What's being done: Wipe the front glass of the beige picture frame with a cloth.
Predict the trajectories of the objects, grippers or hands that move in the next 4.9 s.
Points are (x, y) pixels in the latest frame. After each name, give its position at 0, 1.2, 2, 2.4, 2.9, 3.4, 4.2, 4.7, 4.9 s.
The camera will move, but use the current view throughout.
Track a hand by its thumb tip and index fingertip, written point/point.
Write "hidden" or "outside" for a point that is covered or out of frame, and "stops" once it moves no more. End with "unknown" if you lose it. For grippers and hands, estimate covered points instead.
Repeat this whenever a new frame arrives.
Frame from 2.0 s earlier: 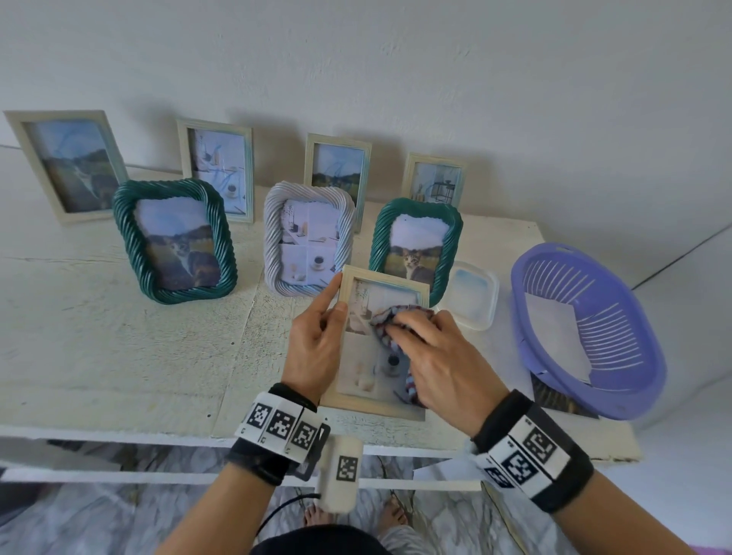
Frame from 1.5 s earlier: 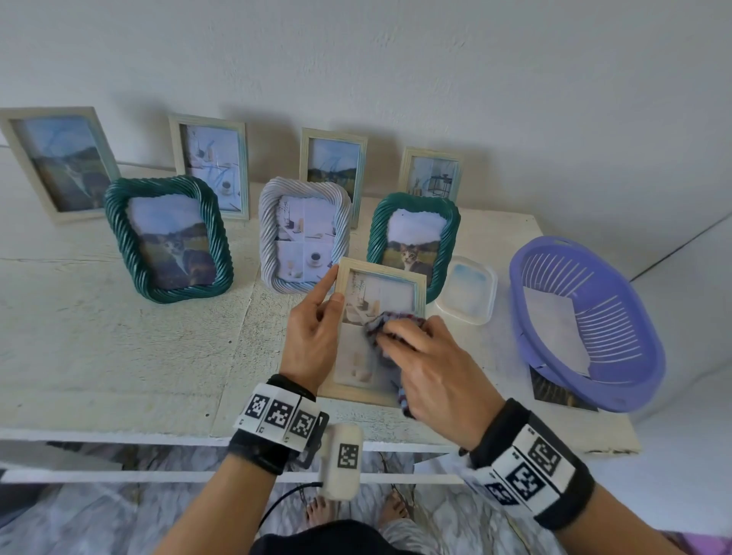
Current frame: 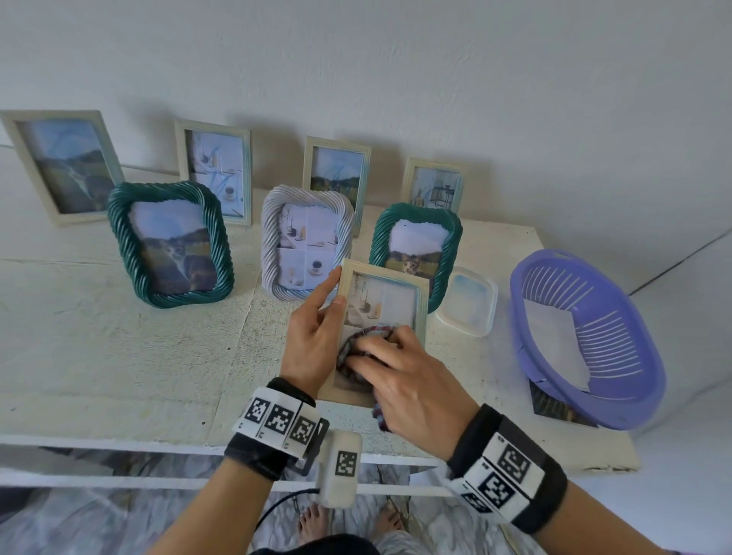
beige picture frame with coffee photo: (375, 334) (374, 349) (356, 337) (342, 334) (335, 329) (359, 311) (391, 311) (389, 308) (397, 319)
striped cloth: (366, 357) (371, 319) (393, 416) (474, 323) (473, 288) (471, 289) (471, 298) stops
left hand: (339, 295)/(341, 267) (335, 310)/(331, 276) (318, 306)/(313, 273) (302, 302)/(300, 270) (296, 297)/(297, 265) (319, 277)/(319, 257) (413, 291)/(416, 297) (418, 297)/(367, 252) (412, 302)/(359, 248)
right hand: (381, 379)/(354, 368) (377, 350)/(364, 308) (393, 401)/(364, 390) (474, 309)/(475, 292) (450, 299)/(465, 278) (450, 312)/(450, 302) (397, 323)/(403, 303) (413, 316)/(411, 318) (451, 307)/(414, 319)

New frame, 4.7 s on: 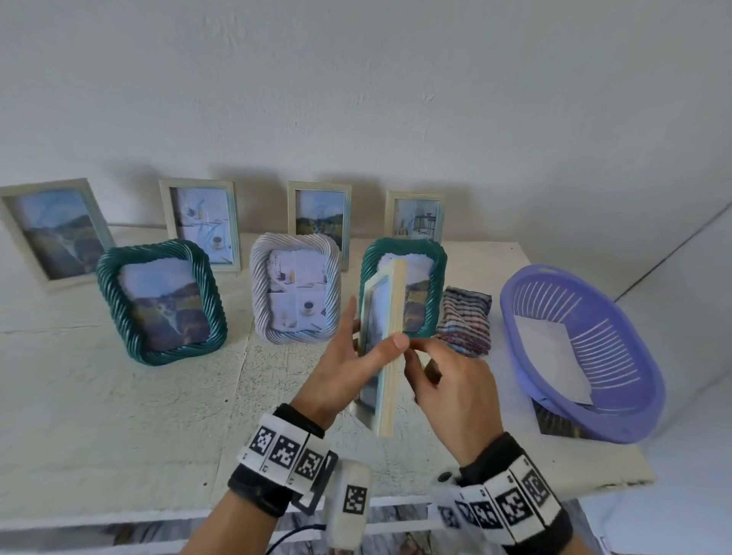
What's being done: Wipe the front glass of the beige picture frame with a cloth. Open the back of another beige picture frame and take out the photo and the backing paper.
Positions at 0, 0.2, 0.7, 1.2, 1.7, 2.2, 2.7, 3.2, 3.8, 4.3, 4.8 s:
beige picture frame with coffee photo: (382, 347) (391, 358) (447, 360) (539, 178) (507, 227) (498, 243) stops
beige picture frame: (414, 221) (414, 221) (414, 221) (414, 221) (414, 221) (414, 221) (414, 221) (416, 231) (481, 106) (383, 375) (370, 410)
furniture collage photo: (415, 222) (415, 222) (415, 222) (415, 222) (415, 222) (415, 222) (415, 222) (416, 231) (479, 111) (383, 375) hidden
left hand: (408, 337)/(355, 291) (402, 343)/(347, 288) (387, 273)/(429, 310) (520, 105)/(531, 147) (493, 177)/(495, 193) (480, 194)/(483, 208) (468, 134)/(458, 140) (387, 193)/(381, 193) (441, 31)/(435, 33) (334, 302)/(337, 299) (400, 406)/(340, 344)
right hand: (406, 352)/(405, 354) (442, 340)/(407, 354) (506, 318)/(468, 316) (593, 154)/(588, 135) (545, 198)/(541, 192) (532, 211)/(529, 208) (509, 171)/(499, 164) (449, 196)/(439, 194) (523, 83)/(517, 90) (424, 343)/(414, 333) (402, 369)/(371, 371)

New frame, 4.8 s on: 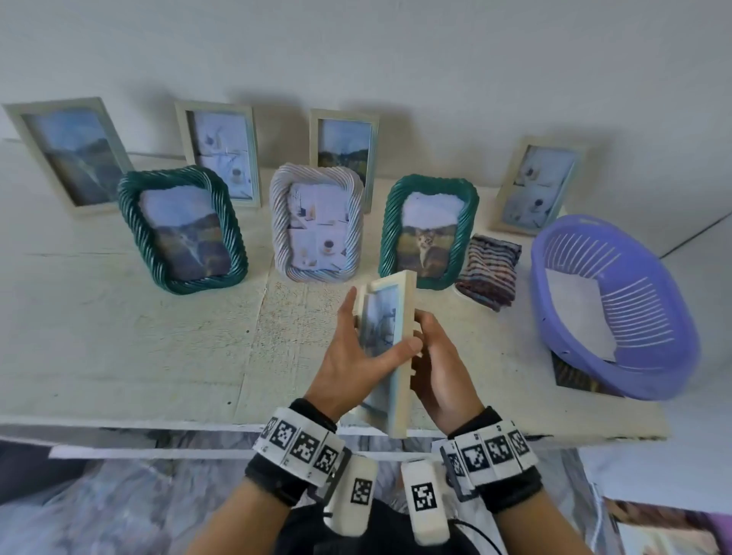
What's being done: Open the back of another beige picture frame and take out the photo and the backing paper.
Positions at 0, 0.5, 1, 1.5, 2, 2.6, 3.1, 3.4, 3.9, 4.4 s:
beige picture frame: (387, 349) (376, 352) (381, 366) stops
brown backing board with stand: hidden (377, 352) (381, 364) stops
left hand: (418, 346)/(360, 283) (334, 332)/(333, 327) (354, 356)/(345, 344) (352, 341)/(341, 351) (350, 343)/(343, 352) (354, 352)/(346, 341) stops
right hand: (422, 311)/(390, 312) (428, 332)/(418, 328) (413, 366)/(403, 358) (407, 368)/(416, 367) (419, 369)/(416, 353) (385, 313)/(400, 309) (391, 314)/(398, 311) (393, 307)/(399, 308) (388, 376)/(402, 387) (383, 429)/(400, 423)

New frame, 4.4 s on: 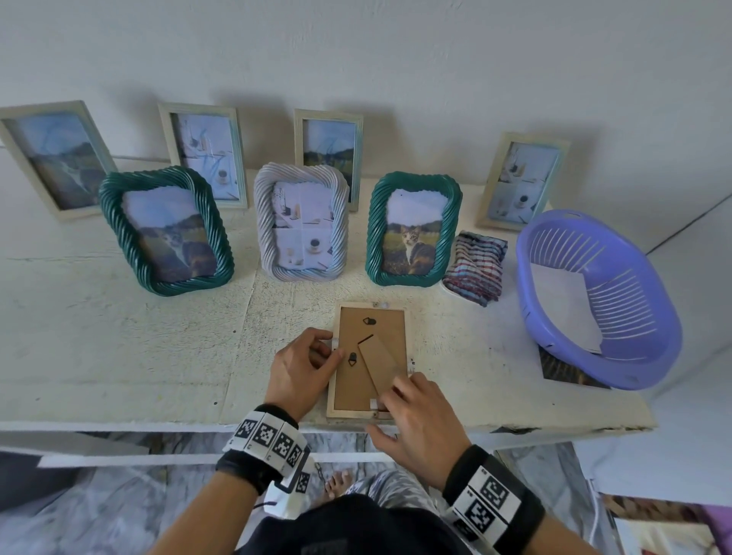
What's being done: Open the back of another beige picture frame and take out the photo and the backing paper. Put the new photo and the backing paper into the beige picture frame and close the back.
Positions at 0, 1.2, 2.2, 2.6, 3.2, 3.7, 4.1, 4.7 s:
brown backing board with stand: (371, 359) (375, 358) (452, 390) stops
furniture collage photo: hidden hidden (371, 357) (370, 357) (369, 339) (373, 328) (334, 322) (421, 338)
left hand: (342, 349)/(332, 338) (335, 353)/(338, 335) (335, 352)/(338, 335) (334, 352)/(338, 334) (332, 334)/(334, 325) (343, 331)/(334, 312) (335, 307)/(358, 326) (372, 302)/(376, 293)
right hand: (370, 425)/(387, 419) (366, 369)/(374, 358) (365, 396)/(373, 329) (348, 402)/(363, 319) (346, 374)/(368, 299) (390, 353)/(398, 294) (359, 347)/(353, 321) (459, 356)/(457, 353)

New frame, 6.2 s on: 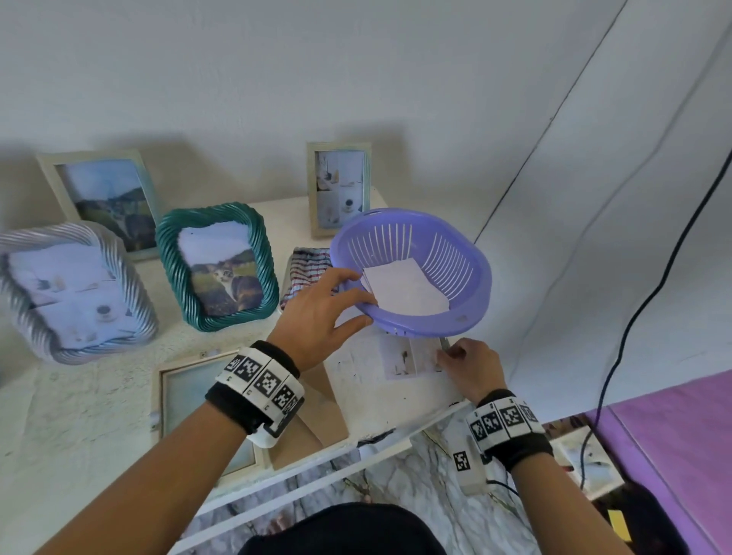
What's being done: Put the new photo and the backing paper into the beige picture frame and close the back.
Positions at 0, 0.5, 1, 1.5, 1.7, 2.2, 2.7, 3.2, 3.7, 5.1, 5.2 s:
brown backing board with stand: (307, 414) (307, 414) (307, 414) (307, 414) (307, 414) (307, 414) (307, 414) (307, 414) (307, 414) (206, 418) (208, 418)
furniture collage photo: (412, 356) (397, 372) stops
white-backed photo sheet: (405, 287) (405, 287) (403, 308) (402, 298) (403, 259) (278, 314) (223, 411) (211, 413) (201, 422) hidden hidden
purple plastic basket: (411, 272) (414, 294) (412, 295) (411, 296) (416, 297) (427, 288) stops
left hand: (369, 317)/(372, 302) (371, 344)/(372, 327) (374, 340)/(370, 328) (376, 338)/(372, 325) (361, 320)/(362, 305) (227, 328)/(231, 316) (151, 432)/(149, 416) (159, 449)/(153, 419) stops
right hand: (441, 353)/(447, 365) (499, 328)/(500, 337) (382, 289)/(384, 267) (389, 263)/(376, 244) (406, 223)/(388, 218) (287, 256)/(281, 223) (257, 403)/(245, 393) (238, 402)/(236, 392) (224, 407)/(236, 394) (200, 424)/(213, 397) (243, 407)/(232, 393)

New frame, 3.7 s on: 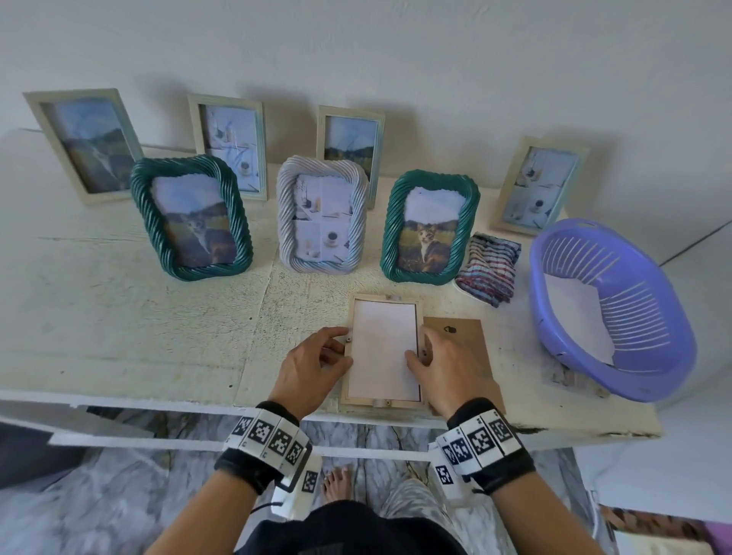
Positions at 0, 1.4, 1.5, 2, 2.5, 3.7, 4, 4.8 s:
brown backing board with stand: (461, 360) (382, 349) stops
right hand: (407, 345)/(414, 338) (386, 351)/(393, 334) (417, 352)/(408, 337) (421, 358)/(422, 351) (413, 348)/(429, 349) (400, 313)/(395, 289) (408, 326)/(396, 294) (370, 407)/(387, 326)

